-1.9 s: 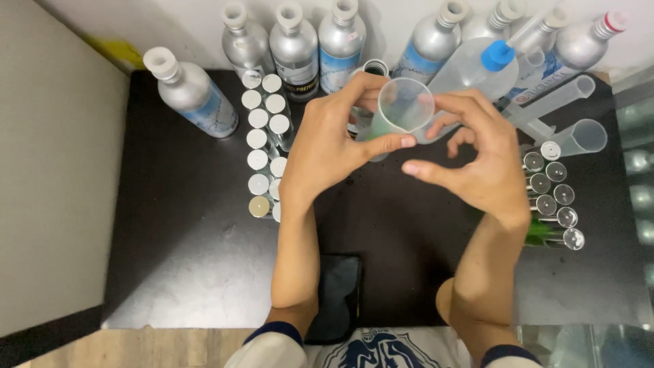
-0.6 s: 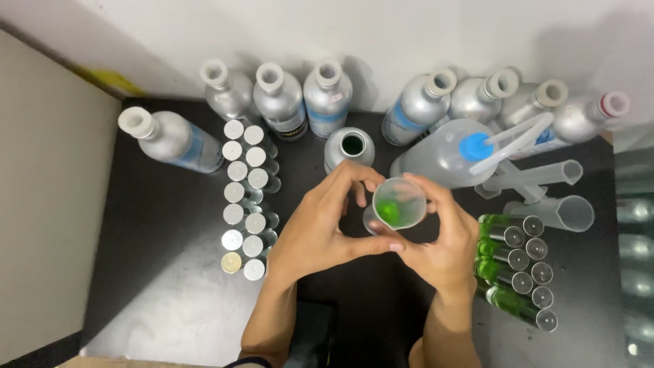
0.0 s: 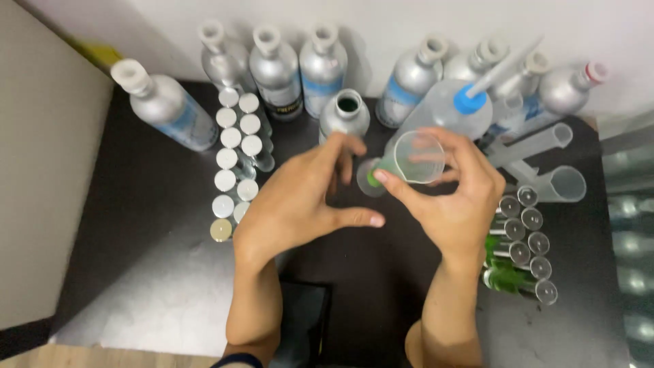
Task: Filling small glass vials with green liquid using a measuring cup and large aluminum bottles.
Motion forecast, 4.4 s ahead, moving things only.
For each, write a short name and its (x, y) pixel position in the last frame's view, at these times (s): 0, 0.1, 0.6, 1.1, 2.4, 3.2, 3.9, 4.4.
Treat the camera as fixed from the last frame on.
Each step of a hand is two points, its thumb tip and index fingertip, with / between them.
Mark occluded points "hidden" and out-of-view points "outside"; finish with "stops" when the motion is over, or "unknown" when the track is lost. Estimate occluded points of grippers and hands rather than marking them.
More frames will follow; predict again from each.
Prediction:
translucent plastic measuring cylinder: (401, 166) (408, 157) (405, 152) (412, 162) (423, 160) (418, 163) (409, 164) (404, 168)
left hand: (385, 228)/(361, 160) (375, 234)/(355, 176) (368, 186)/(364, 152) (383, 184)/(377, 146) (369, 180)/(357, 148) stops
right hand: (378, 168)/(424, 134) (375, 160)/(424, 128) (382, 154)/(423, 121) (393, 157)/(434, 130) (400, 153)/(442, 124) (395, 156)/(435, 126) (388, 163)/(425, 132) (380, 164)/(417, 129)

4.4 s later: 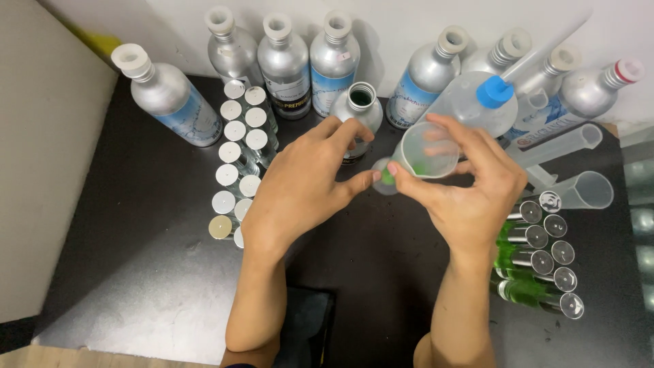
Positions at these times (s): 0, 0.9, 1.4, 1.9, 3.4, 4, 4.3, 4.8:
translucent plastic measuring cylinder: (415, 159) (421, 157) (424, 154) (420, 147) (425, 149) (423, 149) (413, 162) (421, 158)
left hand: (374, 177)/(366, 144) (376, 177)/(365, 145) (377, 181)/(366, 147) (378, 187)/(368, 147) stops
right hand: (389, 156)/(430, 117) (396, 151)/(441, 116) (399, 149)/(444, 111) (393, 145)/(435, 111) (400, 148)/(443, 116) (397, 146)/(438, 114) (390, 162)/(432, 120) (399, 151)/(436, 119)

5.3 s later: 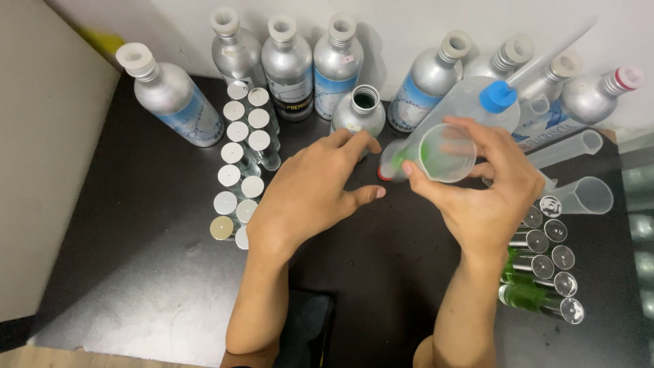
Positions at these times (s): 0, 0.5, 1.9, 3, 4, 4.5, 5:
translucent plastic measuring cylinder: (429, 156) (427, 161) (424, 146) (422, 152) (416, 153) stops
right hand: (405, 155)/(450, 122) (401, 154)/(447, 120) (400, 146)/(442, 113) (399, 147)/(439, 117) (398, 151)/(437, 119) (399, 149)/(437, 118) (394, 154)/(431, 119)

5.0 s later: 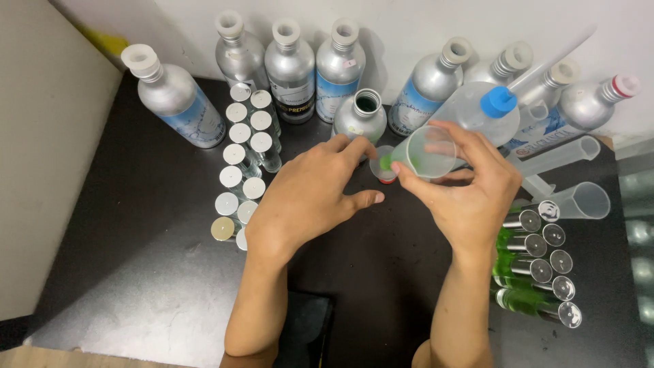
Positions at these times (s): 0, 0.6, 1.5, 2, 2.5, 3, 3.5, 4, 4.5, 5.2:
translucent plastic measuring cylinder: (414, 156) (413, 156) (419, 148) (418, 148) (418, 148) (419, 147) (419, 148) (421, 148) (428, 155) (427, 153)
right hand: (395, 157)/(432, 123) (396, 159)/(431, 123) (399, 151)/(435, 117) (400, 152)/(440, 117) (400, 152)/(435, 118) (403, 152)/(441, 117) (402, 150)/(438, 117) (403, 153)/(441, 116) (409, 156)/(448, 120) (409, 153)/(447, 120)

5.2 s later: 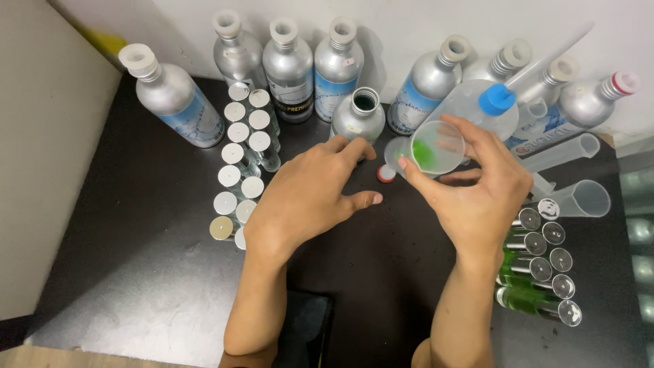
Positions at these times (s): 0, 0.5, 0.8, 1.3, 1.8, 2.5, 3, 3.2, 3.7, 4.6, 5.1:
translucent plastic measuring cylinder: (425, 150) (422, 148) (418, 147) (414, 152) (416, 150) (417, 153) (412, 159) (419, 146) (420, 150) stops
left hand: (378, 201)/(368, 163) (379, 201)/(369, 161) (379, 201)/(367, 163) (379, 200)/(367, 162) (379, 201)/(367, 163) (395, 156)/(396, 145) (391, 142)/(378, 153) (394, 143)/(380, 154) (406, 147)/(392, 159) (398, 151)/(391, 157) (396, 150)/(386, 156)
right hand: (407, 151)/(445, 117) (404, 149)/(442, 117) (401, 151)/(441, 118) (396, 155)/(436, 120) (400, 154)/(439, 119) (398, 150)/(435, 119) (395, 160)/(428, 126) (397, 153)/(434, 115) stops

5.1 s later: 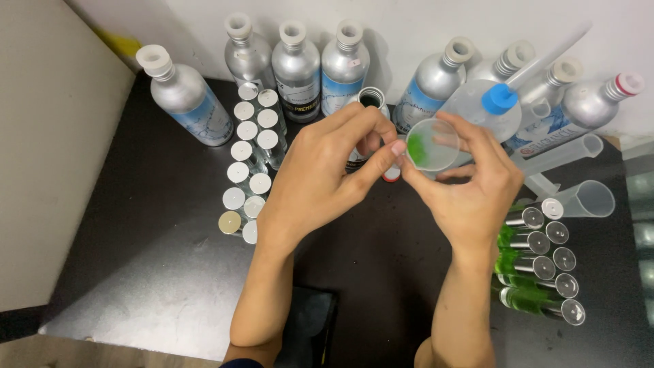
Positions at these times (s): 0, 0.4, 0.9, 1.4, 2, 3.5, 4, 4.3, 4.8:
translucent plastic measuring cylinder: (422, 148) (413, 157) (407, 156) (412, 151) (421, 156) (425, 149) (431, 157) (429, 153) (423, 145)
left hand: (399, 144)/(390, 151) (370, 133)/(372, 132) (362, 132)/(363, 111) (352, 131)/(355, 110) (374, 159)/(373, 137) (392, 187)/(394, 137) (390, 186)/(395, 145) (388, 185)/(389, 143) (388, 186)/(387, 140)
right hand: (401, 147)/(440, 112) (393, 160)/(430, 121) (391, 157)/(427, 124) (389, 149)/(435, 120) (397, 157)/(447, 124) (400, 152)/(445, 119) (408, 151)/(451, 124) (407, 146)/(447, 120) (395, 147)/(442, 115)

